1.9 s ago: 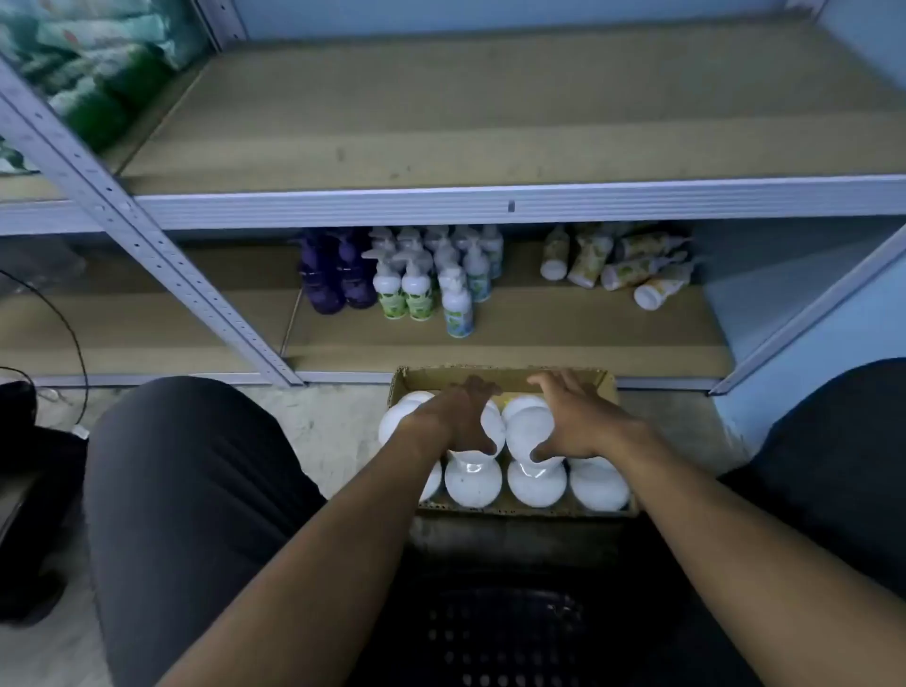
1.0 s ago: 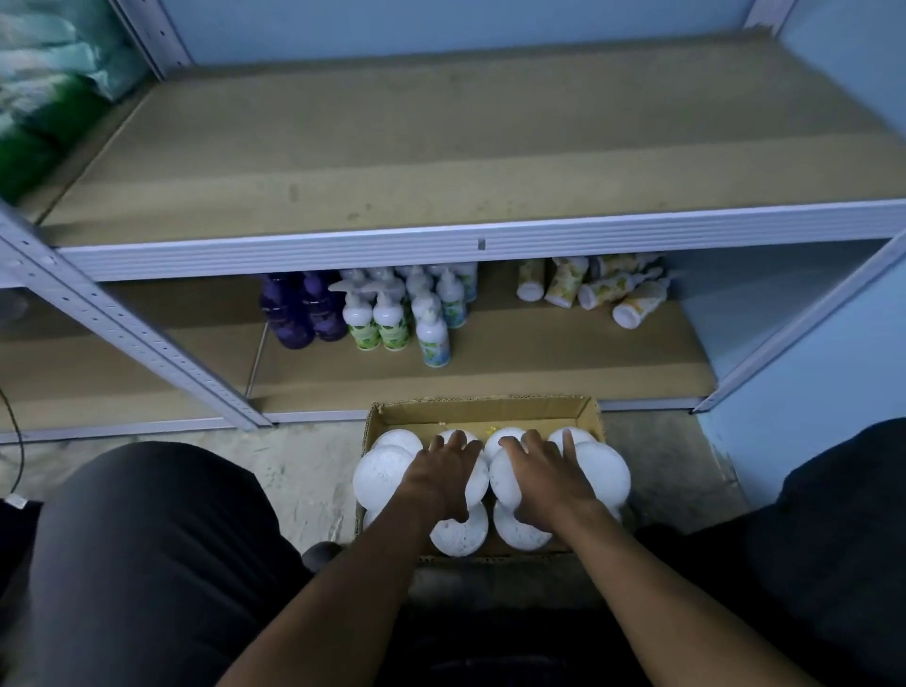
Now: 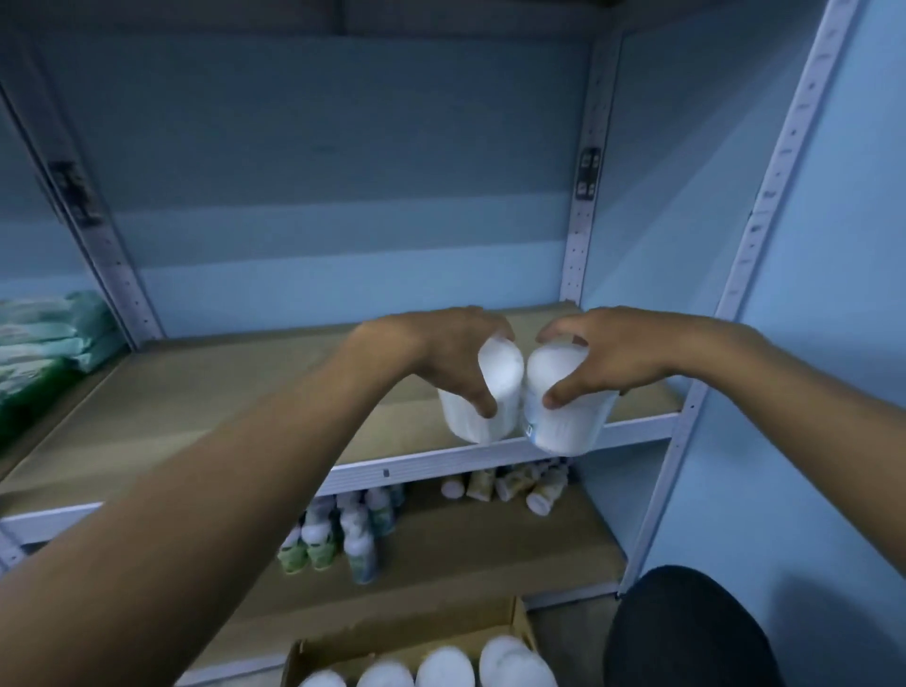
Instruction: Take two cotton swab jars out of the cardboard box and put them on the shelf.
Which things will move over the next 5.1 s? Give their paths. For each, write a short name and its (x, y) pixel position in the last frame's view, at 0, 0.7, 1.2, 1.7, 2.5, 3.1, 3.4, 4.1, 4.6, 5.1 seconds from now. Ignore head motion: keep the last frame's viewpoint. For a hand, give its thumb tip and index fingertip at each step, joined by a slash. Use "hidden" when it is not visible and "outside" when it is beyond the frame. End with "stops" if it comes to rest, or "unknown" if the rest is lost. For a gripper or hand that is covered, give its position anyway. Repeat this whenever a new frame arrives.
white cotton swab jar: (484, 392) (547, 377) (557, 380) (557, 379) (533, 331) (524, 311) (523, 306) (522, 298) stops
white cotton swab jar: (565, 398) (622, 362) (619, 370) (612, 375) (580, 328) (567, 309) (564, 303) (561, 296) stops
left hand: (498, 410)/(515, 337) (571, 375)/(560, 327) (581, 389)/(569, 334) (564, 392)/(563, 343) (542, 339)/(538, 298) (533, 314)/(527, 281) (534, 308)/(525, 276) (533, 299)/(520, 276) (525, 314)/(521, 292) (465, 443)/(460, 402)
right hand: (544, 402)/(536, 340) (607, 363)/(597, 321) (606, 379)/(593, 325) (614, 384)/(578, 340) (585, 336)/(568, 298) (572, 314)/(558, 284) (567, 307)/(555, 278) (562, 302)/(552, 267) (539, 326)/(530, 286) (485, 460)/(470, 395)

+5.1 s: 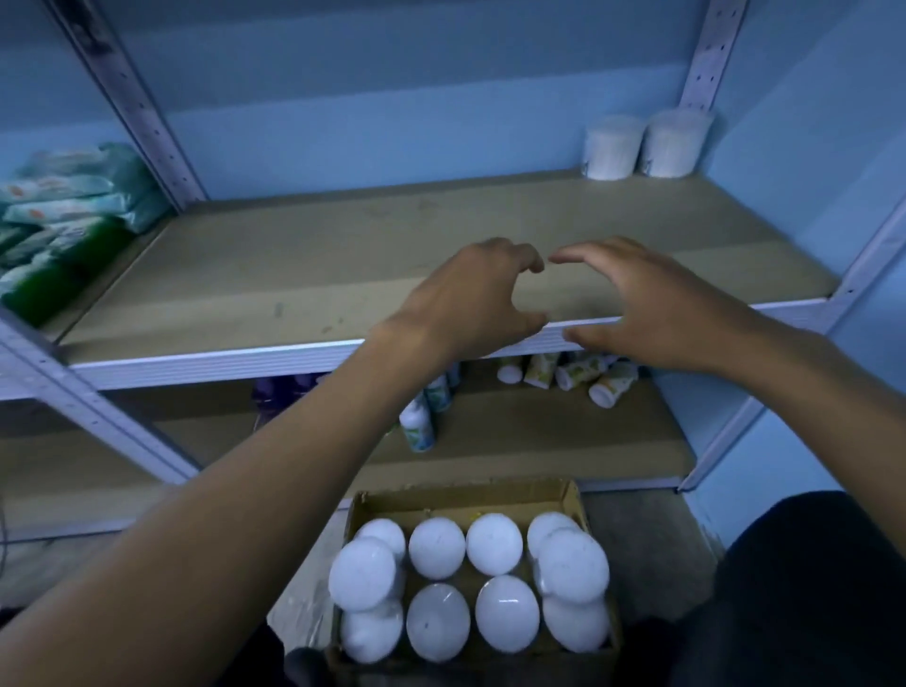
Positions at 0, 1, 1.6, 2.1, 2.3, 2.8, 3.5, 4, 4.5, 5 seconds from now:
white cotton swab jar: (364, 575) (364, 575) (378, 567) (423, 527) (428, 457) (529, 259) (520, 250) (525, 237) (520, 190) (518, 165)
white cotton swab jar: (572, 567) (572, 567) (555, 556) (526, 518) (549, 463) (624, 272) (603, 248) (597, 235) (577, 188) (568, 161)
left hand: (542, 311)/(538, 262) (420, 540)/(413, 486) (393, 600)/(398, 538) (435, 544)/(428, 479) (453, 486)/(436, 407) (566, 266)/(548, 190) (551, 267)/(538, 198) (528, 259)/(534, 198) (527, 203)/(528, 155) (526, 171)/(521, 131)
right hand: (565, 333)/(553, 253) (537, 550)/(528, 493) (555, 599)/(542, 523) (534, 549)/(517, 474) (550, 499)/(537, 402) (606, 289)/(609, 200) (588, 279)/(582, 198) (612, 247)/(574, 194) (588, 193)/(562, 151) (575, 165)/(557, 124)

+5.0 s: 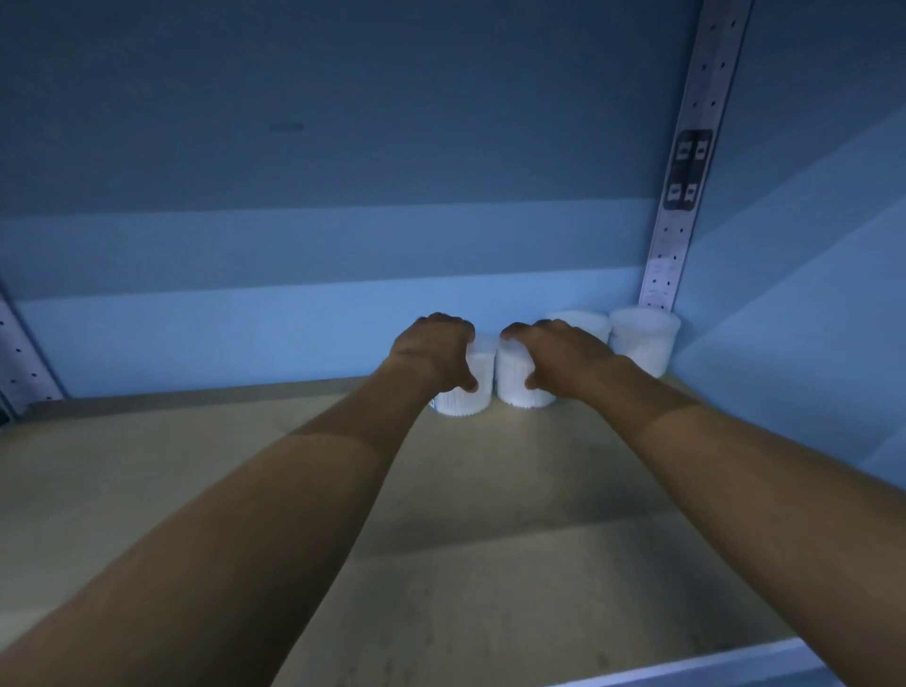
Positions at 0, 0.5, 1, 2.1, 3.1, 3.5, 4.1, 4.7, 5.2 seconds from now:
white cotton swab jar: (464, 378) (463, 359) stops
white cotton swab jar: (524, 373) (516, 354) stops
white cotton swab jar: outside outside outside outside outside outside outside outside (426, 640)
left hand: (474, 386)/(466, 337) (473, 365)/(461, 326) (463, 400)/(458, 351) outside outside outside outside outside/(323, 619) (329, 650)/(322, 485)
right hand: (532, 378)/(507, 331) (518, 362)/(502, 315) (516, 428)/(504, 354) outside outside outside outside outside/(389, 597) (378, 649)/(373, 490)

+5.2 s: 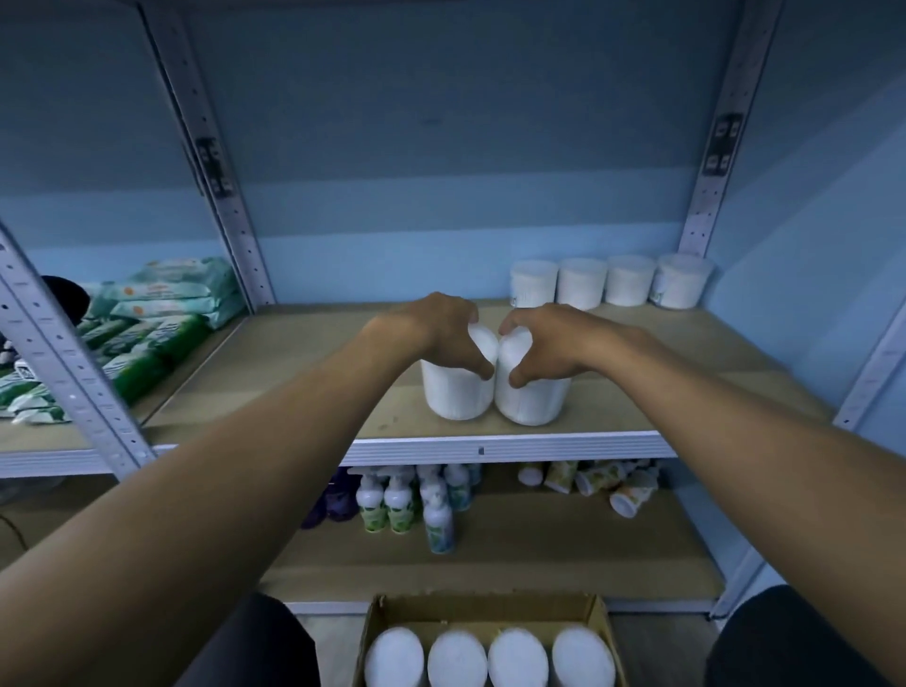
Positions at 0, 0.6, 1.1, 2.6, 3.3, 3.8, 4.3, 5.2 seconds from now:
white cotton swab jar: (460, 374) (459, 386) (455, 361) (443, 294) stops
white cotton swab jar: (532, 377) (527, 386) (516, 359) (487, 292) stops
left hand: (493, 372)/(477, 321) (480, 393)/(475, 333) (468, 368)/(470, 319) (453, 293)/(450, 265) (449, 301)/(446, 269) (460, 389)/(458, 344) (460, 505)/(458, 435) (461, 686)/(456, 612)
right hand: (510, 381)/(501, 327) (524, 411)/(497, 339) (518, 376)/(492, 315) (481, 302)/(475, 265) (476, 307)/(475, 261) (470, 394)/(470, 343) (513, 513)/(499, 438) outside/(519, 617)

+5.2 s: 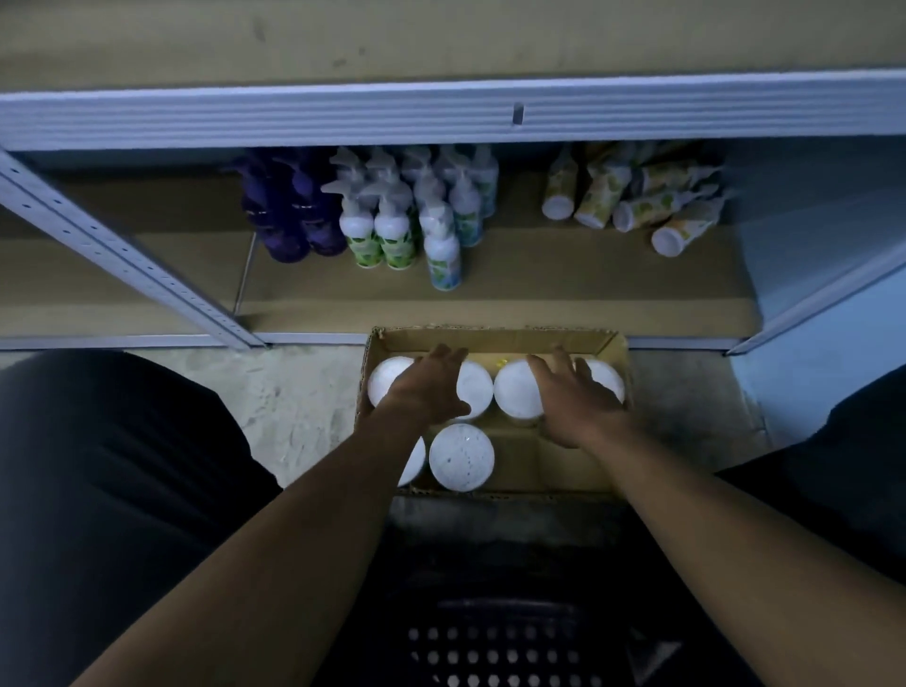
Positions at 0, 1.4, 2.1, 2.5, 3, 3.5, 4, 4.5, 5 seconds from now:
white cotton swab jar: (464, 390) (463, 387) (444, 333) (567, 110) outside outside outside outside outside
white cotton swab jar: (522, 390) (521, 408) (537, 352) (704, 136) outside outside outside outside outside
left hand: (467, 408)/(462, 345) (475, 426)/(467, 347) (461, 375)/(451, 270) (618, 178)/(601, 11) outside outside outside outside outside
right hand: (556, 415)/(532, 351) (519, 438)/(503, 369) (546, 404)/(528, 314) (731, 212)/outside outside outside outside outside outside

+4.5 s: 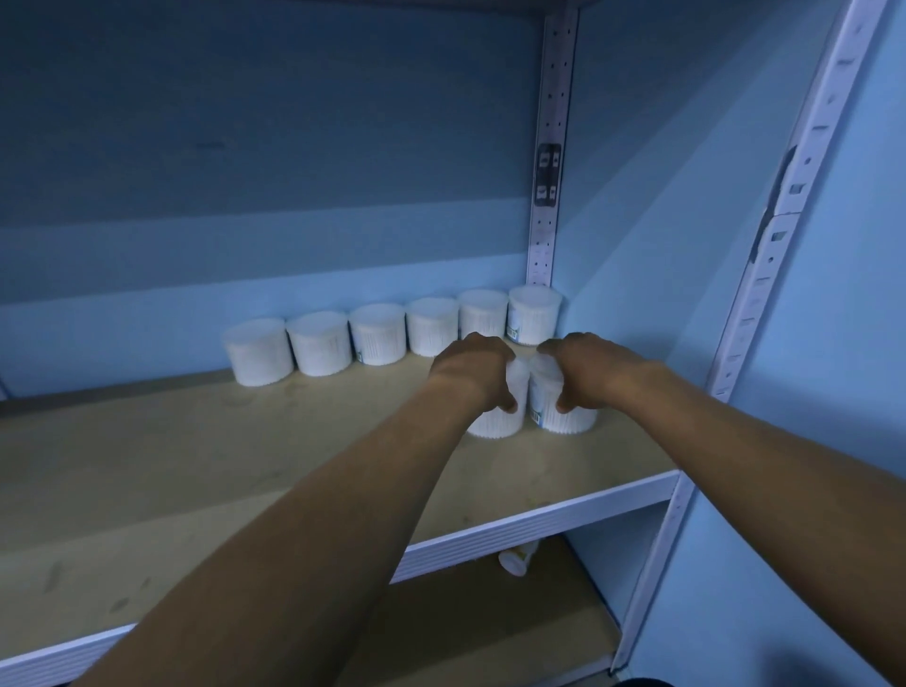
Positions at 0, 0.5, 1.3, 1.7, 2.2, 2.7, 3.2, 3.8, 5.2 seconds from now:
white cotton swab jar: (498, 398) (501, 369) (504, 347) (503, 343) (499, 344) (499, 344) (499, 344) hidden hidden
white cotton swab jar: (561, 395) (556, 364) (552, 343) (552, 341) (555, 335) (555, 335) (555, 335) hidden hidden
left hand: (514, 408)/(506, 356) (518, 372)/(506, 328) (521, 346)/(509, 313) (499, 359)/(489, 309) (435, 478)/(430, 418) outside/(309, 605) outside outside outside
right hand: (561, 410)/(543, 351) (561, 381)/(535, 329) (560, 361)/(535, 309) (563, 367)/(547, 298) (493, 480)/(481, 410) outside/(384, 589) outside outside outside

